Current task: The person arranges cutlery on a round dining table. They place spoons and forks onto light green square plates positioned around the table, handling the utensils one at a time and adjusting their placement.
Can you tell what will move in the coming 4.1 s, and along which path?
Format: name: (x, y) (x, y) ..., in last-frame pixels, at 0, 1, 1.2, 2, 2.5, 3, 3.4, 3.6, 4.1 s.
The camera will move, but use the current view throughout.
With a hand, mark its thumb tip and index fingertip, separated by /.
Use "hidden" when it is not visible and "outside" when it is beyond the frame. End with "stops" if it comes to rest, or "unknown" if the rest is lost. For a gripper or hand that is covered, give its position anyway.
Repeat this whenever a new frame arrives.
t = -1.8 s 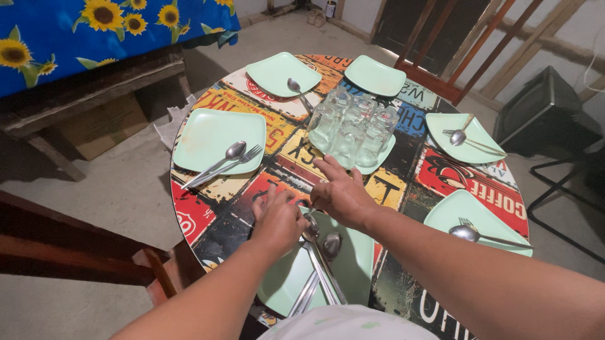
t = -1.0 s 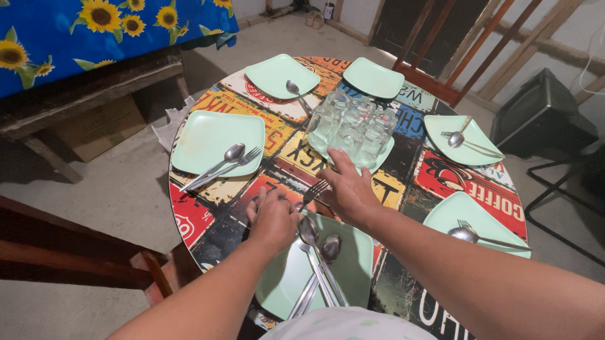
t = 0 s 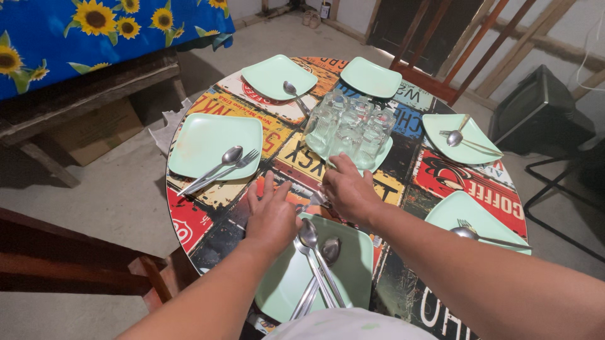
metal fork: (305, 206) (308, 201) (310, 199) (310, 197) (313, 192) (315, 182) (324, 173) (323, 174) (323, 180)
left hand: (298, 223)/(289, 218) (309, 213)/(303, 205) (300, 213)/(295, 208) (306, 208)/(299, 205) (311, 202)/(305, 201) (307, 190)/(305, 194) (312, 195)/(308, 200) (311, 203)/(304, 206) (307, 204)/(304, 206)
right hand: (324, 191)/(327, 187) (317, 207)/(311, 200) (322, 201)/(318, 197) (319, 196)/(318, 192) (320, 196)/(317, 191) (317, 195)/(313, 180) (319, 192)/(320, 190) (321, 191)/(323, 190) (323, 196)/(323, 196)

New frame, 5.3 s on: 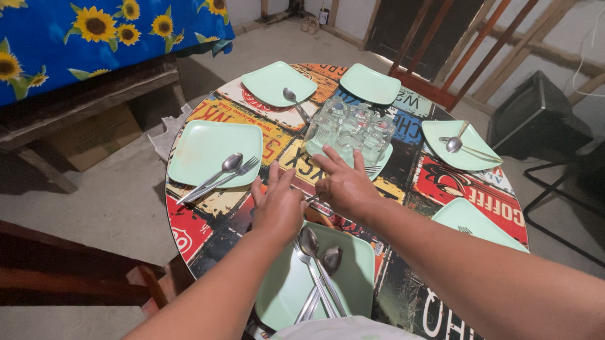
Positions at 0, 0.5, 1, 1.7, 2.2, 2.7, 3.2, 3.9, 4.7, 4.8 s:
metal fork: (329, 190) (313, 192) (303, 181) (298, 158) (301, 144) (301, 128) (304, 120) (299, 107) (299, 98) (298, 98)
left hand: (306, 206)/(302, 206) (300, 204)/(296, 204) (290, 195)/(285, 192) (285, 180)/(280, 178) (284, 168)/(285, 173) (288, 152)/(286, 157) (288, 143)/(285, 147) (284, 126)/(283, 134) (286, 115)/(285, 122) (285, 114)/(285, 121)
right hand: (324, 200)/(325, 202) (323, 196)/(323, 194) (322, 193)/(306, 160) (321, 182)/(311, 151) (323, 172)/(316, 141) (325, 158)/(321, 129) (319, 149)/(322, 115) (319, 141)/(322, 110) (322, 127)/(325, 101) (322, 126)/(325, 101)

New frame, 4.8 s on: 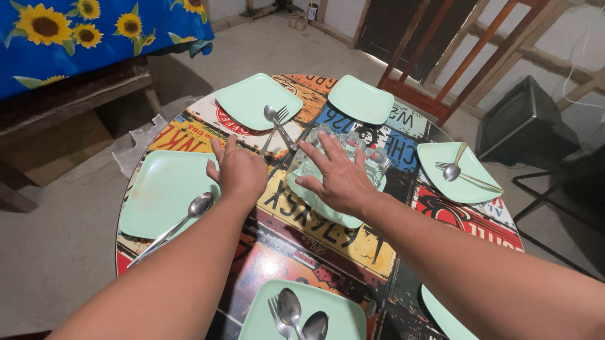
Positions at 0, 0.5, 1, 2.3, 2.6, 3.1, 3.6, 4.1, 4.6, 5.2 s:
metal fork: (270, 135) (266, 128) (262, 130) (253, 131) (255, 131) (257, 123) stops
left hand: (254, 156)/(255, 163) (257, 148)/(252, 151) (251, 148)/(252, 154) (246, 142)/(243, 147) (248, 139)/(243, 144) (248, 137)/(244, 140) (247, 139)/(242, 138) (263, 135)/(244, 115) (269, 143)/(250, 121) (267, 150)/(246, 127)
right hand: (298, 181)/(302, 145) (294, 168)/(299, 132) (292, 163)/(297, 130) (285, 159)/(290, 131) (285, 158)/(290, 132) (284, 157)/(291, 132) (284, 157)/(291, 133) (283, 159)/(289, 134) (283, 164)/(289, 137) (285, 174)/(291, 143)

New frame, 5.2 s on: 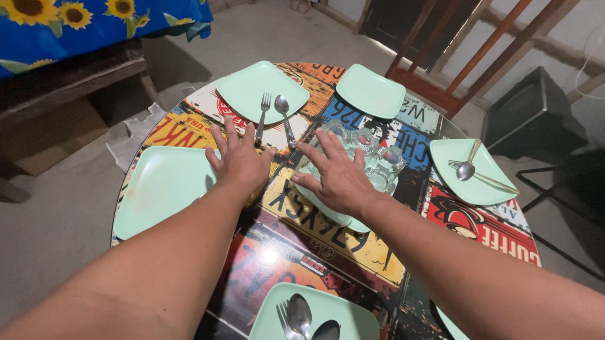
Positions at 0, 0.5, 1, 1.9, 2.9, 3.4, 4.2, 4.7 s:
left hand: (273, 151)/(249, 124) (273, 163)/(248, 131) (276, 188)/(250, 153) (278, 247)/(251, 201) (282, 300)/(258, 251) (283, 296)/(264, 249) (296, 301)/(280, 254) (300, 309)/(285, 262)
right hand: (293, 179)/(300, 144) (300, 191)/(306, 153) (304, 216)/(309, 173) (311, 265)/(316, 215) (319, 314)/(324, 260) (322, 320)/(328, 265) (334, 326)/(345, 273) outside/(346, 285)

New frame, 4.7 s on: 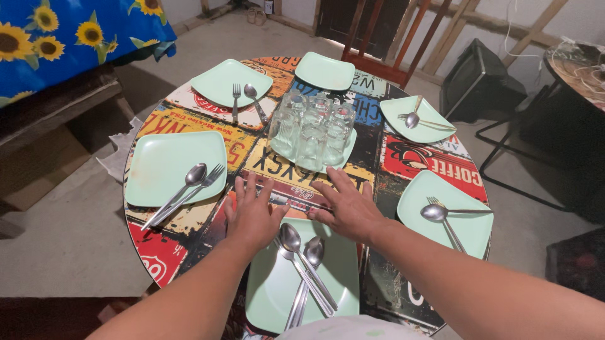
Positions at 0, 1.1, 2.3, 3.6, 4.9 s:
left hand: (285, 208)/(269, 181) (284, 238)/(275, 206) (287, 251)/(277, 227) (287, 237)/(279, 224) (294, 243)/(283, 228)
right hand: (312, 216)/(315, 184) (324, 238)/(321, 209) (329, 262)/(323, 250) (337, 266)/(329, 258) (329, 275)/(329, 266)

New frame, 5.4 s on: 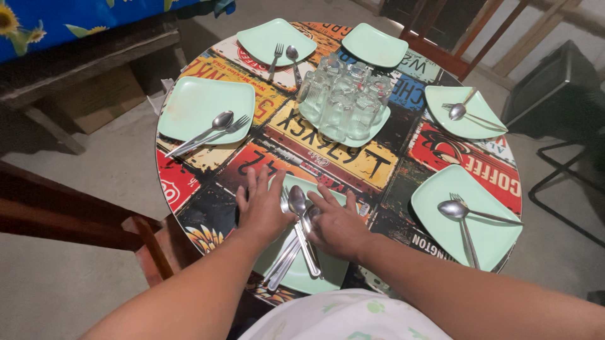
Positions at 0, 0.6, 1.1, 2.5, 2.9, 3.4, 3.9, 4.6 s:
metal spoon: (305, 227) (305, 227) (299, 225) (308, 236) (312, 228) (328, 215) (344, 198) (357, 192)
left hand: (294, 220)/(281, 169) (296, 225)/(283, 176) (294, 230)/(280, 179) (313, 227)/(315, 222) (311, 228)/(317, 222) (322, 220)/(324, 197) (338, 221)/(330, 183) (366, 214)/(343, 183)
right hand: (311, 240)/(320, 236) (316, 243)/(320, 236) (319, 243)/(325, 236) (325, 234)/(330, 220) (329, 233)/(337, 231) (335, 221)/(340, 219) (354, 207)/(358, 198) (371, 201)/(377, 198)

